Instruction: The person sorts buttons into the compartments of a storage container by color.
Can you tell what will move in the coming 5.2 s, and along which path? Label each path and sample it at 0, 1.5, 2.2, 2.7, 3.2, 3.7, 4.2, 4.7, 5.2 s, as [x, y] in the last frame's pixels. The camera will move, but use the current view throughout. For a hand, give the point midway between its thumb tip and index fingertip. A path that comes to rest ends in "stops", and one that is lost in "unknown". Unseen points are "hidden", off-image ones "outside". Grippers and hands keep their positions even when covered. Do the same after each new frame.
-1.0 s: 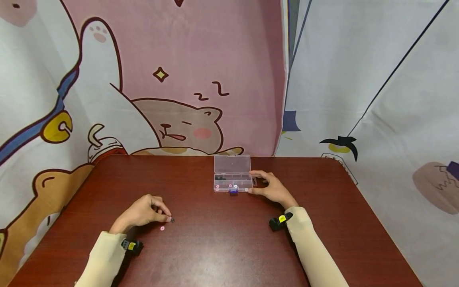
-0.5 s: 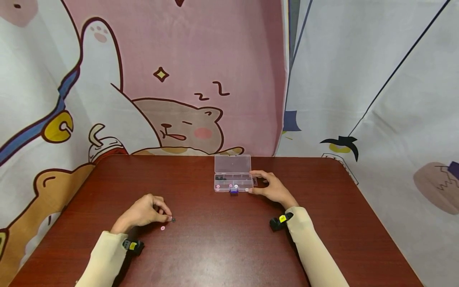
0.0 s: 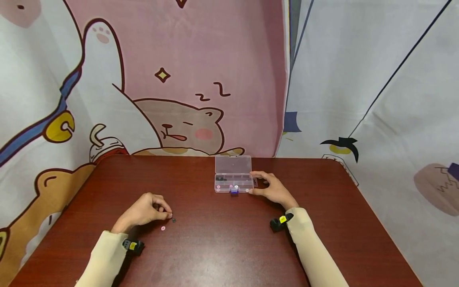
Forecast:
pink button: [171, 214] [186, 197] [200, 187] [206, 183] [213, 180] [218, 177] [222, 177] [225, 186] [225, 186]
left hand: [175, 217] [190, 198] [204, 188] [211, 183] [217, 180] [223, 179] [227, 179] [229, 178] [222, 173]

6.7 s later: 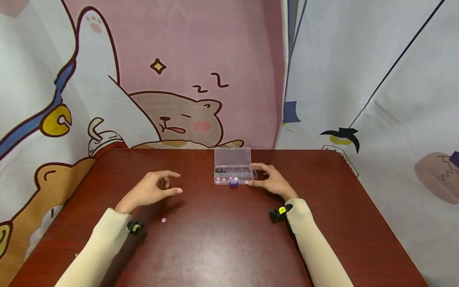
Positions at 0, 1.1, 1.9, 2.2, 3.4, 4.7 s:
pink button: [164, 220] [164, 220] [164, 220] [164, 220] [164, 222] [171, 207]
left hand: [186, 185] [170, 217] [169, 222] [169, 223] [169, 223] [175, 209]

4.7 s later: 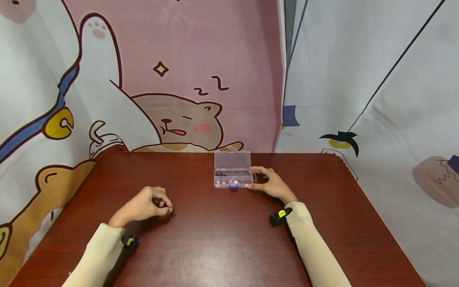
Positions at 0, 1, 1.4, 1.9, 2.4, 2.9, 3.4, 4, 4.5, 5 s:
pink button: [171, 210] [187, 196] [192, 192] [199, 186] [208, 183] [214, 179] [218, 176] [222, 182] stops
left hand: [175, 211] [191, 196] [196, 193] [204, 187] [212, 183] [219, 179] [222, 177] [224, 175] [217, 175] [207, 179]

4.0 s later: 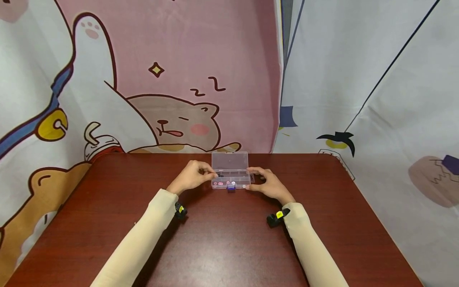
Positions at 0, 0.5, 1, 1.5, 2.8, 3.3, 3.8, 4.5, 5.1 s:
black button: [171, 217] [171, 217] [171, 217] [171, 217] [171, 217] [171, 217] [172, 214] [177, 206] [185, 199]
left hand: [221, 176] [214, 176] [204, 181] [193, 191] [176, 218] [176, 218] [176, 214] [181, 207] [188, 200]

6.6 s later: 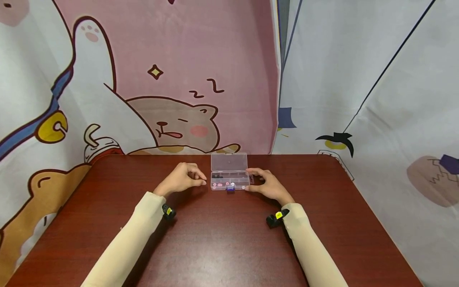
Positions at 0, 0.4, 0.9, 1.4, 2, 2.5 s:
black button: [207, 182] [210, 177] [218, 173] hidden hidden hidden
left hand: [210, 182] [215, 178] [222, 174] [226, 171] [226, 170] [220, 168]

